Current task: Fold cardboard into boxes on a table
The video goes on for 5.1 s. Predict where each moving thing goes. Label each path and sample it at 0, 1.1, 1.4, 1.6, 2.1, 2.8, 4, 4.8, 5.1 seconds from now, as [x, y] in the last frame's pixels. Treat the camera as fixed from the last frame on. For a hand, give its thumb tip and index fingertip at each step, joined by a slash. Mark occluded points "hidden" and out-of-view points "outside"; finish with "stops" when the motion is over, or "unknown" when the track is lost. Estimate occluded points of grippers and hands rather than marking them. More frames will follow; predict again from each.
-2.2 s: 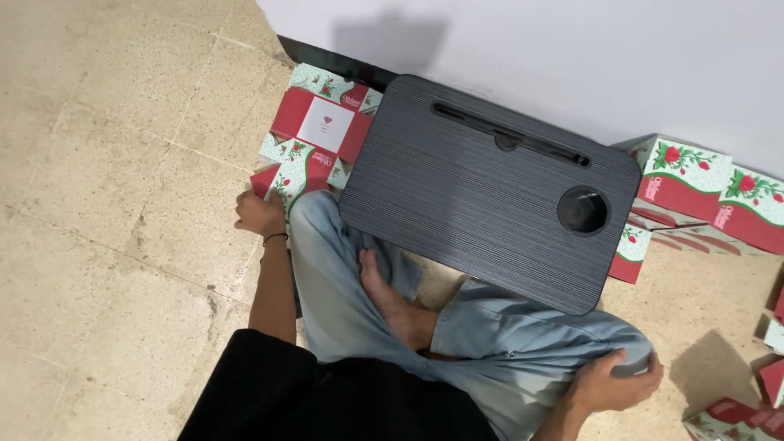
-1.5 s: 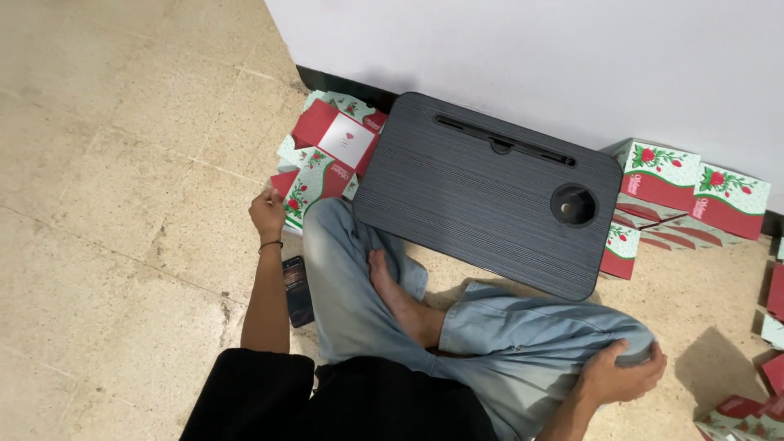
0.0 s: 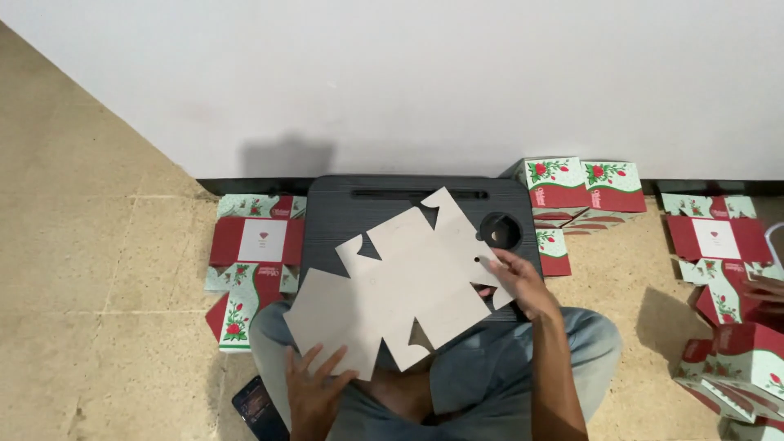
red and green floral cardboard box blank: [394, 284] [411, 258] [406, 258] [408, 258] [405, 252] [404, 255] [379, 272] [399, 271] [408, 272]
left hand: [337, 375]/[351, 374] [419, 276]/[422, 250] [422, 275]/[425, 247] [422, 272]/[425, 246] [479, 221]/[451, 177] [476, 214]/[453, 176] [323, 292]/[270, 270] [377, 307]/[363, 257] [410, 310]/[386, 269]
right hand: [488, 263]/[480, 252] [492, 281]/[503, 257] [469, 287]/[457, 250] [442, 288]/[446, 255] [436, 284]/[446, 252] [474, 234]/[486, 235] [473, 299]/[488, 274] [379, 294]/[371, 269] [421, 262]/[409, 246]

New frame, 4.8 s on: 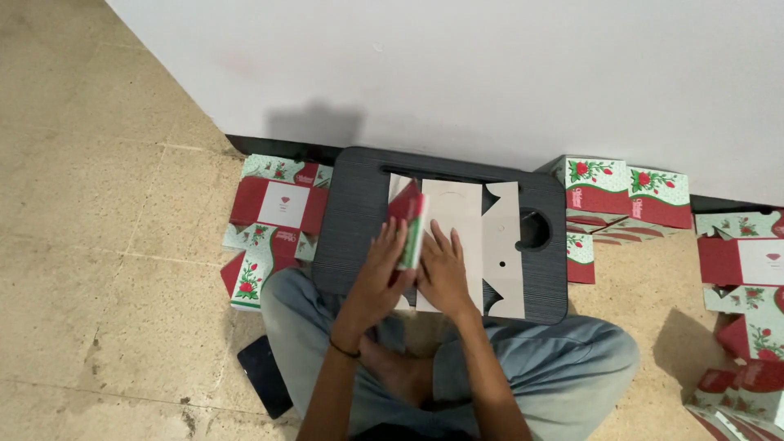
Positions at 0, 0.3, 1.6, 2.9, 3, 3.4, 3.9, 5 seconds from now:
red and green floral cardboard box blank: [435, 243] [444, 245] [447, 243] [420, 248] stops
left hand: [418, 269]/[407, 220] [444, 280]/[425, 237] [394, 260]/[388, 231] [384, 275]/[384, 233] [414, 284]/[408, 235] [433, 304]/[418, 245] [375, 236]/[383, 217] [380, 278]/[380, 224]
right hand: [414, 262]/[408, 236] [462, 235]/[451, 218] [436, 248]/[437, 226] [402, 275]/[403, 245] [407, 284]/[409, 249] [497, 242]/[463, 227] [448, 250]/[453, 230] [455, 248]/[458, 231]

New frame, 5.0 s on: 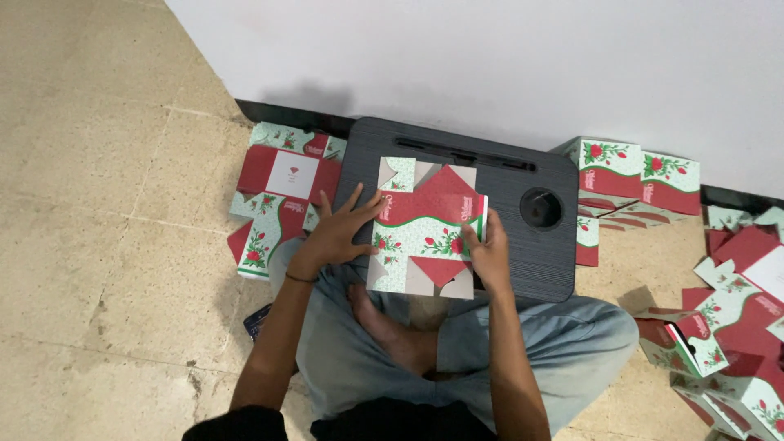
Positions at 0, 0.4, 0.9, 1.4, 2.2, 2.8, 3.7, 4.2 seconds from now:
red and green floral cardboard box blank: [425, 227] [425, 225] [385, 214] [386, 219] [395, 215] [396, 214] [379, 228] [381, 228]
left hand: [385, 256]/[386, 202] [398, 283]/[381, 222] [338, 239]/[329, 224] [391, 269]/[413, 249] [457, 260]/[446, 254] [410, 320]/[428, 254] [415, 258]/[399, 230] [413, 256]/[389, 224]
right hand: [462, 230]/[466, 212] [478, 242]/[444, 213] [388, 265]/[379, 224] [477, 307]/[450, 261] [473, 261]/[490, 250] [464, 281]/[449, 261] [448, 261]/[457, 257] [452, 260]/[484, 255]

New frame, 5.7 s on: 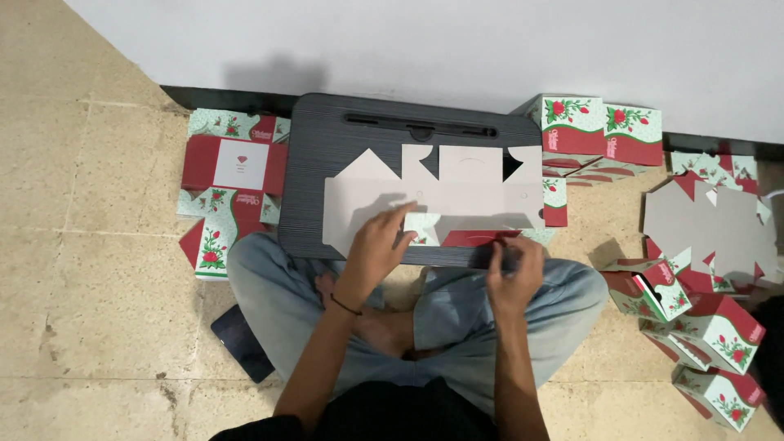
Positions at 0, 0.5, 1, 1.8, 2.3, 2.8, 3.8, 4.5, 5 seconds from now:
red and green floral cardboard box blank: [431, 202] [436, 189] [427, 189] [423, 178] [430, 180] [434, 177] [373, 212] [376, 203] [370, 203]
left hand: [417, 234]/[414, 204] [418, 224]/[403, 197] [376, 245]/[369, 228] [350, 212]/[327, 196] [348, 212]/[349, 202] [362, 195]/[343, 160] [260, 263]/[273, 279] [265, 234]/[238, 224] [294, 247]/[245, 241]
right hand: [497, 242]/[506, 239] [425, 229]/[454, 222] [433, 233]/[416, 228] [406, 220]/[419, 226] [403, 217]/[417, 224] [401, 215]/[416, 222] [521, 263]/[514, 253] [470, 210]/[475, 198] [468, 210]/[467, 204]

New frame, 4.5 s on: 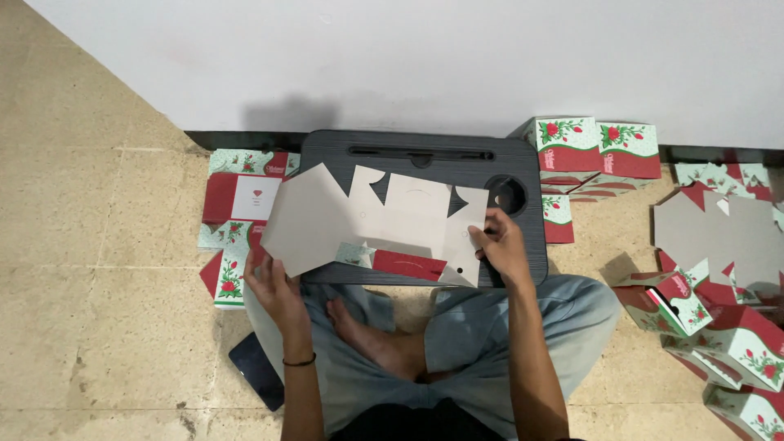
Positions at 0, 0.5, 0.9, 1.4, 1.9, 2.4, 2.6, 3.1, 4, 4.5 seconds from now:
red and green floral cardboard box blank: [377, 225] [371, 225] [368, 221] [368, 215] [377, 162] [384, 168] [383, 169] [383, 171] [408, 163] [399, 166]
left hand: [275, 259]/[250, 251] [301, 270]/[256, 266] [366, 272]/[361, 251] [390, 241]/[388, 236] [391, 209]/[390, 205] [401, 206]/[401, 208] [404, 207]/[403, 210] [410, 210]/[408, 214] [387, 225]/[391, 210] [383, 225]/[375, 203]
right hand: [471, 228]/[475, 217] [469, 229]/[467, 223] [505, 268]/[507, 257] [467, 278]/[457, 270] [470, 209]/[465, 210] [455, 207]/[454, 200] [456, 211]/[451, 205] [438, 215]/[433, 206] [463, 212]/[460, 212] [453, 214]/[451, 216]

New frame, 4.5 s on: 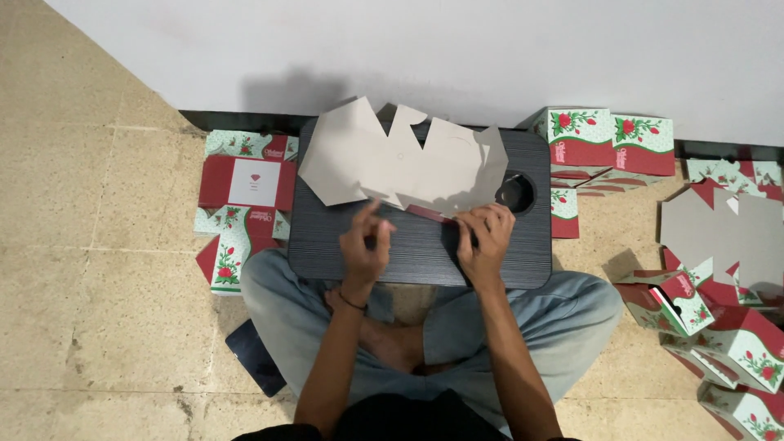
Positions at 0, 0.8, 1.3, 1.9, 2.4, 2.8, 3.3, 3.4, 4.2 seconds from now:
red and green floral cardboard box blank: [404, 162] [406, 164] [400, 166] [407, 161] [404, 150] [399, 148] [409, 146] [410, 145] [421, 176]
left hand: [385, 223]/[377, 200] [395, 281]/[413, 301] [381, 288]/[381, 306] [383, 197]/[381, 191] [386, 186]/[395, 189] [410, 189]/[412, 184] [416, 190]/[424, 187] [420, 191]/[431, 185] [385, 195]/[379, 200]
right hand: [459, 214]/[456, 216] [462, 212]/[459, 215] [462, 209]/[459, 212] [474, 199]/[469, 201] [471, 189]/[469, 191] [451, 196]/[449, 198] [448, 199]/[446, 204] [447, 200]/[445, 204] [517, 175]/[513, 170]

